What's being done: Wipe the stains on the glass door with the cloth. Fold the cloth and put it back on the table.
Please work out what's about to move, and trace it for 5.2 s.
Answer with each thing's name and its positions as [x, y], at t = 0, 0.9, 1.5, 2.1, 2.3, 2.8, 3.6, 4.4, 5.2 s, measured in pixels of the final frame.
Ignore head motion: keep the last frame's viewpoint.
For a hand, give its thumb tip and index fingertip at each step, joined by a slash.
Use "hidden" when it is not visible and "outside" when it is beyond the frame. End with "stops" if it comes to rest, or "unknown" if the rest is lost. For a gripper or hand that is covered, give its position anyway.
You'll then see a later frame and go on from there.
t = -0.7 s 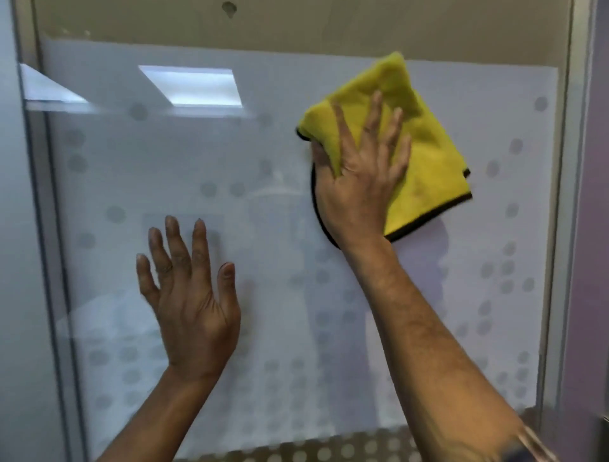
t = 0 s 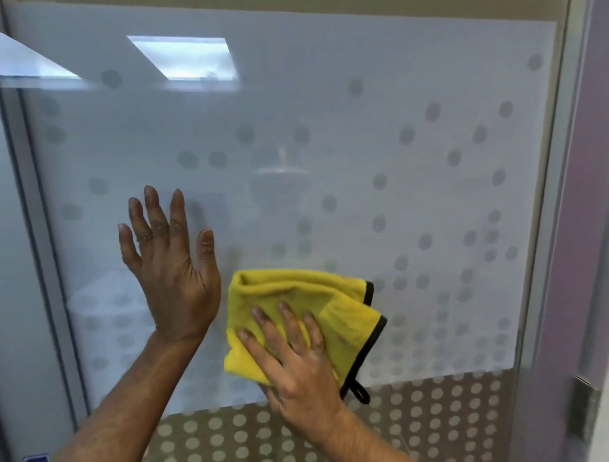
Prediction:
yellow cloth with black trim: [303, 329] [363, 259] [294, 408] hidden hidden hidden hidden hidden hidden
left hand: [197, 227]/[168, 191] [212, 234]/[192, 203] [236, 373]/[255, 370] unknown
right hand: [257, 358]/[246, 321] [315, 275]/[317, 232] outside/[215, 428] unknown

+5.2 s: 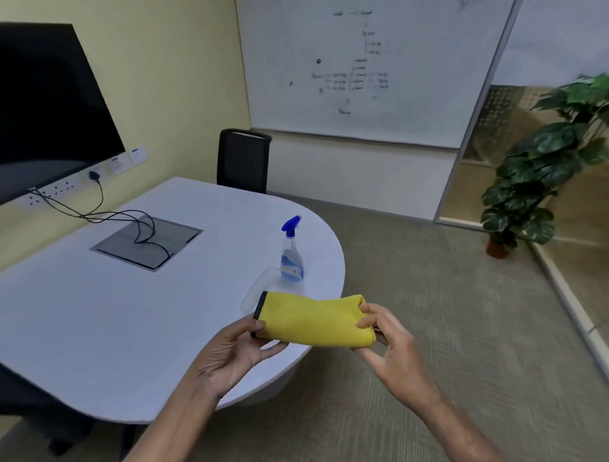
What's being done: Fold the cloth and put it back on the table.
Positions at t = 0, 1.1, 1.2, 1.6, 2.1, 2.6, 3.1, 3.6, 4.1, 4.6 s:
yellow cloth with black trim: [315, 320] [271, 288] [269, 289] [265, 293] [264, 301] stops
clear spray bottle with blue nozzle: [291, 253] [291, 253] [291, 253] [291, 253] [291, 253] [291, 253] [294, 251] [297, 242] [284, 230] [279, 263]
left hand: [273, 331]/[274, 311] [245, 278]/[248, 275] [248, 281]/[248, 278] [251, 285]/[251, 280] [254, 294]/[254, 287] [263, 281]/[263, 271] [286, 251]/[285, 242] [288, 241]/[288, 231] [273, 229]/[270, 212] [271, 259]/[272, 249]
right hand: [353, 350]/[359, 332] [291, 288]/[292, 276] [287, 288]/[288, 277] [280, 292]/[278, 281] [276, 302]/[274, 297] [288, 273]/[297, 266] [287, 250]/[294, 239] [288, 239]/[294, 228] [274, 227]/[280, 214] [270, 256]/[271, 241]

